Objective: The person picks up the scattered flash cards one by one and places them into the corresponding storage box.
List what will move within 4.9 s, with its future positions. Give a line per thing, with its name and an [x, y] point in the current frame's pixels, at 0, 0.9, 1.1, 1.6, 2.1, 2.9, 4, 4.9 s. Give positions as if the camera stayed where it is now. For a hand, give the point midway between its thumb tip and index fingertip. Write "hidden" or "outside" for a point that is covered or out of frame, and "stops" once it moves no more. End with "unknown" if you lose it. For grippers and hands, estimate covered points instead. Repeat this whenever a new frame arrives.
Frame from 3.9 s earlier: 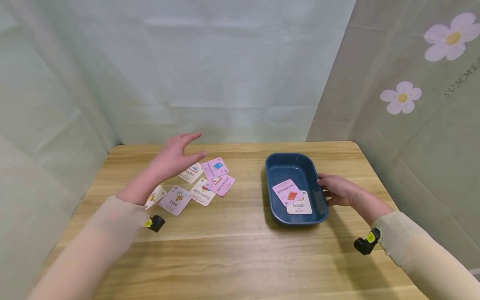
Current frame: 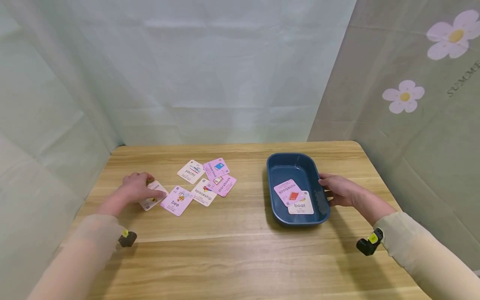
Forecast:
cream sailing boat flash card: [152, 196] [152, 196] [153, 196] [154, 196] [153, 196] [149, 195] [146, 190] [160, 182]
left hand: [149, 188] [150, 188] [150, 188] [150, 188] [148, 188] [141, 184] [136, 175] [151, 167]

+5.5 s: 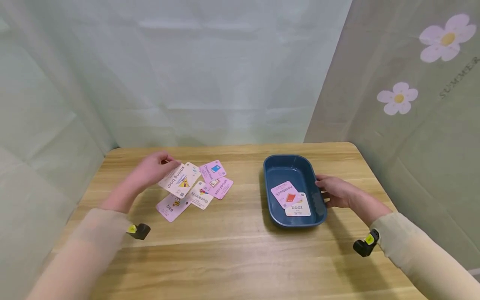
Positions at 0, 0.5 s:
cream sailing boat flash card: [180, 180] [196, 174]
left hand: [170, 165] [185, 159]

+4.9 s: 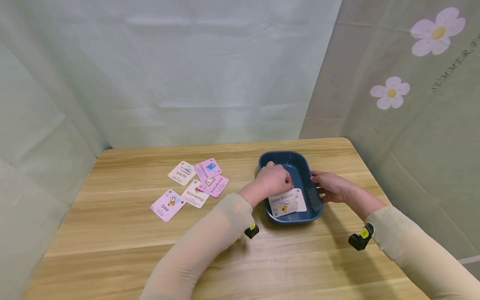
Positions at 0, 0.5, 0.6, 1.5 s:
left hand: [284, 188] [286, 172] [287, 170] [281, 153]

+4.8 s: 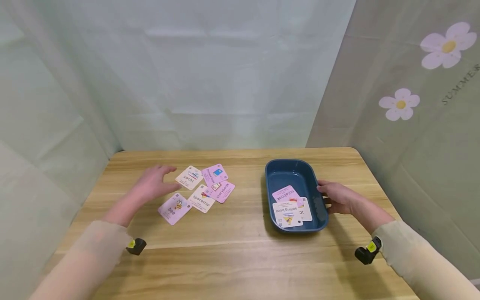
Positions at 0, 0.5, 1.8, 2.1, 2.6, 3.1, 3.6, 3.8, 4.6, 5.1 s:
left hand: [170, 177] [169, 188] [174, 200] [174, 201] [174, 201] [173, 201] [169, 199] [167, 198] [160, 194] [159, 191]

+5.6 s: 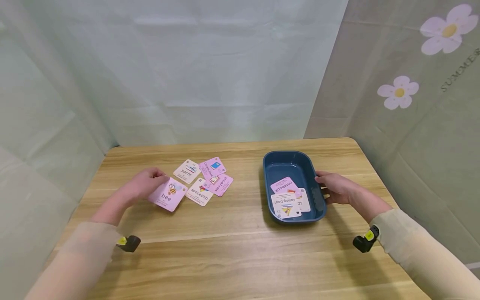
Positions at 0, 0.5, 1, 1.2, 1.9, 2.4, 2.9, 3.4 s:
pink bee flash card: [168, 193] [175, 189] [183, 186] [186, 185] [199, 178] [209, 175] [220, 172] [233, 170]
left hand: [158, 178] [164, 174] [173, 172] [175, 171] [187, 163] [197, 160] [209, 158] [222, 156]

